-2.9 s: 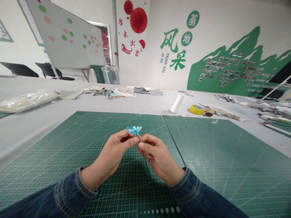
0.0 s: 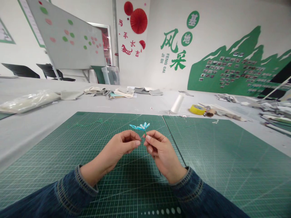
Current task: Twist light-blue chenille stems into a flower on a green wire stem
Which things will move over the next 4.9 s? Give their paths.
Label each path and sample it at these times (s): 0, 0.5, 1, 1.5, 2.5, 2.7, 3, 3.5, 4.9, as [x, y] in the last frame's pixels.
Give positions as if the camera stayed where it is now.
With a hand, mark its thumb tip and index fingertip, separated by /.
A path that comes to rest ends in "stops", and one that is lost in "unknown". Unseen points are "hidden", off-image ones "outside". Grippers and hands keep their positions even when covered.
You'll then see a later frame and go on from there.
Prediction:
light-blue chenille flower on green wire stem: [143, 129] [152, 122] [147, 127] [141, 130] [144, 129] [145, 128] [146, 125] [140, 130] [141, 130]
left hand: [142, 142]/[141, 141] [129, 125]/[135, 126] [131, 131]/[134, 124] [141, 139]/[143, 139] [141, 143]/[146, 144] [141, 141]/[141, 151] [131, 130]/[129, 131] [124, 125]/[130, 156] [132, 128]/[143, 139]
right hand: [146, 136]/[147, 138] [154, 130]/[152, 128] [149, 134]/[146, 133] [144, 138]/[143, 137] [149, 135]/[146, 134] [150, 133]/[148, 133] [152, 132]/[149, 132] [146, 137]/[144, 137] [145, 138]/[144, 137]

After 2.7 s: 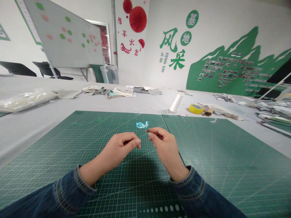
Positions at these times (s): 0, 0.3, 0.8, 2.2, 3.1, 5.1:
light-blue chenille flower on green wire stem: [145, 127] [145, 124] [139, 129] [140, 129] [143, 128] [173, 115]
left hand: [141, 140]/[140, 150] [130, 129]/[129, 130] [123, 124]/[129, 155] [131, 127]/[142, 138] [136, 137]/[137, 138] unknown
right hand: [150, 132]/[147, 132] [151, 131]/[148, 131] [145, 136]/[143, 136] [144, 136]/[143, 136] [152, 134]/[149, 137] [172, 122]/[174, 123]

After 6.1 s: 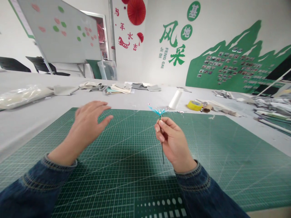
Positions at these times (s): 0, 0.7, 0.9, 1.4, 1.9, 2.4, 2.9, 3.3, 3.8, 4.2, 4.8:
light-blue chenille flower on green wire stem: [160, 113] [153, 118] [147, 120] [148, 119] [154, 116] [167, 112] [172, 112] [172, 111] [155, 115] [151, 118] [144, 121]
right hand: [159, 122]/[162, 124] [153, 125]/[155, 127] [149, 127]/[151, 131] [149, 128]/[151, 130] [154, 123]/[157, 127] [165, 120]/[168, 123] [169, 119]/[172, 122] [169, 118]/[172, 121] [155, 123]/[157, 127] [152, 126]/[155, 130] [145, 129]/[147, 133]

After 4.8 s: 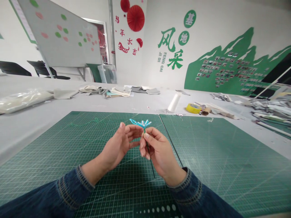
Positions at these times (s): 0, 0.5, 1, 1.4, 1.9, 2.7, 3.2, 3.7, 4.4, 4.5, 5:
light-blue chenille flower on green wire stem: [143, 125] [147, 124] [143, 127] [133, 142] [140, 131] [131, 145] [141, 129] [139, 129] [126, 154] [126, 151] [142, 128]
left hand: [123, 122]/[140, 129] [142, 139]/[140, 147] [132, 143]/[140, 140] [128, 134]/[131, 132] [132, 134]/[131, 136] [129, 137]/[133, 135] [136, 137]/[136, 141] [133, 144]/[138, 143] [130, 137]/[130, 140] [130, 136]/[130, 139] [133, 143]/[138, 143]
right hand: [144, 133]/[146, 137] [147, 132]/[149, 135] [149, 133]/[149, 137] [143, 141]/[138, 145] [145, 136]/[146, 138] [142, 142]/[136, 147] [146, 135]/[147, 136] [149, 134]/[146, 137] [137, 147]/[135, 153] [137, 147]/[136, 150] [144, 134]/[147, 137]

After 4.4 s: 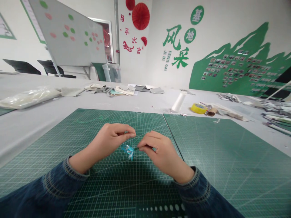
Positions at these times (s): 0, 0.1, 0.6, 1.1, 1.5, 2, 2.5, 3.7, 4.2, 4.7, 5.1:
light-blue chenille flower on green wire stem: [130, 151] [130, 148] [146, 126] [135, 133] [130, 148] [147, 125] [139, 131] [148, 125] [139, 132] [132, 145] [139, 133]
left hand: [134, 135]/[134, 138] [134, 134]/[134, 137] [137, 141]/[142, 141] [133, 139]/[139, 138] [133, 132]/[132, 133] [140, 136]/[139, 138] [138, 147]/[144, 144] [139, 137]/[141, 138] [137, 147]/[143, 144] [135, 134]/[135, 137] [137, 136]/[136, 138]
right hand: [141, 145]/[139, 150] [141, 145]/[140, 148] [148, 132]/[151, 136] [145, 139]/[142, 144] [140, 144]/[137, 149] [150, 132]/[153, 134] [148, 136]/[147, 139] [149, 134]/[151, 135] [143, 138]/[144, 139] [142, 143]/[136, 148] [144, 138]/[146, 138]

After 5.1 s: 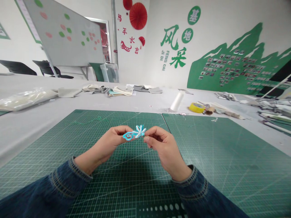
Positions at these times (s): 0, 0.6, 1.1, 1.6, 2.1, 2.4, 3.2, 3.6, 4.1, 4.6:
light-blue chenille flower on green wire stem: [138, 133] [140, 131] [137, 140] [129, 147] [140, 130] [136, 132] [139, 128] [141, 128] [139, 133] [128, 147]
left hand: [136, 137]/[135, 139] [138, 140]/[142, 141] [135, 138]/[137, 138] [134, 136]/[134, 138] [141, 136]/[141, 134] [141, 137]/[139, 136] [139, 135]/[138, 136] [137, 140]/[140, 141] [134, 141]/[137, 139] [130, 133]/[131, 135]
right hand: [143, 138]/[145, 138] [151, 135]/[148, 139] [144, 141]/[141, 146] [139, 144]/[137, 148] [142, 137]/[146, 139] [139, 138]/[143, 141] [144, 135]/[145, 140] [145, 134]/[145, 136] [147, 138]/[141, 140] [138, 144]/[133, 148]

